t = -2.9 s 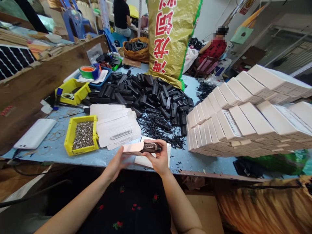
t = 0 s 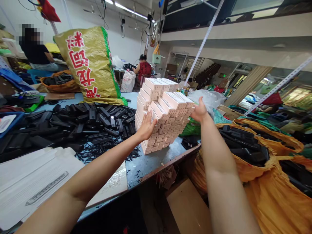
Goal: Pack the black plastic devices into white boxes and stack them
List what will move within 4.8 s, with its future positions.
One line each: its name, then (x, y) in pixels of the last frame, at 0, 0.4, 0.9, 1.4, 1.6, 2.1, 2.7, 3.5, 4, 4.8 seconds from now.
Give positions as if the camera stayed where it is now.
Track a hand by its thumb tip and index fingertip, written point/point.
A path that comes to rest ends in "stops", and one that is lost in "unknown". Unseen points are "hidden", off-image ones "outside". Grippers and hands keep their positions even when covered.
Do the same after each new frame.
black plastic device: hidden hidden hidden hidden hidden hidden hidden hidden (109, 146) (114, 162)
left hand: (156, 119)/(152, 111) (164, 123)/(156, 113) (160, 119)/(154, 110) (157, 122)/(153, 114) (157, 122)/(153, 113) (160, 117)/(154, 109) outside (7, 217)/(3, 233) outside outside
right hand: (204, 92)/(188, 99) (199, 101)/(182, 105) (201, 91)/(194, 89) (179, 99)/(178, 96) (179, 99)/(178, 96) (205, 87)/(202, 87) (96, 179)/(92, 180) (63, 186)/(64, 163) (115, 147)/(113, 142) (116, 157)/(116, 154)

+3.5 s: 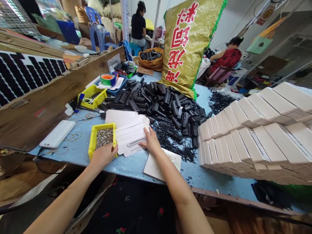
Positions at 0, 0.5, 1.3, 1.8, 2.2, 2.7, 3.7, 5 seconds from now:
white cardboard box: (135, 141) (135, 141) (135, 141) (138, 142) (144, 155) (149, 173) (135, 160) (141, 159)
black plastic device: hidden (172, 133) (184, 158) (178, 164) (173, 168) (178, 163) (174, 167) hidden
left hand: (117, 145)/(112, 152) (108, 146)/(107, 149) (107, 147)/(108, 146) (136, 150)/(136, 140) (144, 157)/(147, 155) (148, 186)/(148, 156) (130, 150)/(133, 146) (144, 161)/(142, 147)
right hand: (138, 144)/(142, 128) (176, 137)/(176, 132) (187, 154)/(187, 151) (178, 155)/(182, 153) (178, 158)/(179, 152) (154, 180)/(157, 181) (171, 169)/(171, 164) (146, 152)/(146, 151)

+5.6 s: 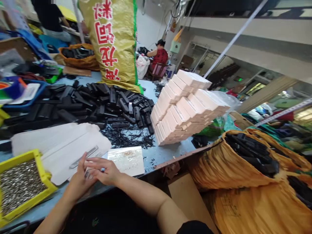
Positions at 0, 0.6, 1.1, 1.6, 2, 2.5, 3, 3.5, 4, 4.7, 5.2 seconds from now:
white cardboard box: (91, 172) (267, 109) (223, 108) (223, 108) hidden hidden hidden hidden hidden hidden hidden
white cardboard box: (80, 157) (80, 157) (80, 157) (80, 157) (80, 157) (80, 157) (80, 157) (80, 157) (80, 157) (86, 155) (90, 187)
black plastic device: hidden hidden hidden hidden hidden (116, 125) (132, 126) (119, 154) (122, 158) (130, 159) (125, 155)
right hand: (89, 171)/(85, 162) (244, 120)/(270, 108) (227, 105)/(221, 104) (238, 109)/(228, 107) (162, 163)/(160, 158) (120, 128)/(119, 124) (130, 127)/(132, 124) (128, 142)/(126, 143) (132, 145)/(131, 146) (128, 151)/(132, 144) (100, 169)/(99, 159)

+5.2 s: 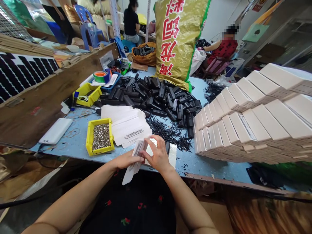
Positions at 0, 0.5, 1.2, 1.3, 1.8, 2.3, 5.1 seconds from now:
white cardboard box: (135, 160) (142, 159) (130, 162) (132, 154) (135, 144) (135, 147) (137, 147)
black plastic device: (167, 148) (167, 148) (164, 157) (165, 159) (155, 145) hidden hidden
left hand: (143, 161)/(147, 157) (144, 167)/(149, 152) (133, 148)/(133, 138) (126, 141)/(129, 137) (134, 149)/(129, 141) (140, 152)/(134, 140) (141, 149)/(139, 131)
right hand: (144, 150)/(145, 141) (154, 151)/(149, 144) (165, 158)/(156, 154) (165, 160)/(161, 155) (145, 154)/(153, 139) (164, 120)/(162, 120) (134, 156)/(137, 142)

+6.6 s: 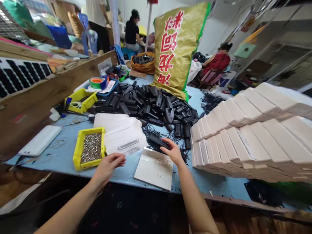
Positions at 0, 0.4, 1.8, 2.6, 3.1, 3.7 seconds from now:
white cardboard box: (127, 144) (127, 144) (128, 145) (130, 178) (133, 184) (128, 166)
black plastic device: (158, 142) (161, 164) (157, 170) (163, 166) (163, 166) (163, 171)
left hand: (124, 157)/(123, 157) (143, 158)/(143, 156) (129, 156)/(130, 144) (133, 191)/(138, 166) (145, 184)/(140, 151) (123, 153)/(126, 148)
right hand: (162, 145)/(163, 137) (158, 161)/(159, 159) (154, 166)/(155, 166) (136, 180)/(138, 178) (144, 175)/(138, 164) (160, 174)/(157, 168)

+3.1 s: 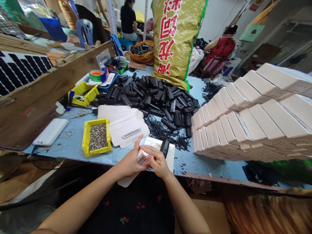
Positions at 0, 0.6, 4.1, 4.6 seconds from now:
white cardboard box: (138, 162) (133, 151) (180, 137) hidden
black plastic device: (165, 148) (165, 155) hidden hidden
left hand: (149, 165)/(143, 137) (127, 140)/(130, 136) unknown
right hand: (148, 156)/(142, 147) (163, 158)/(159, 152) (158, 162)/(196, 137) unknown

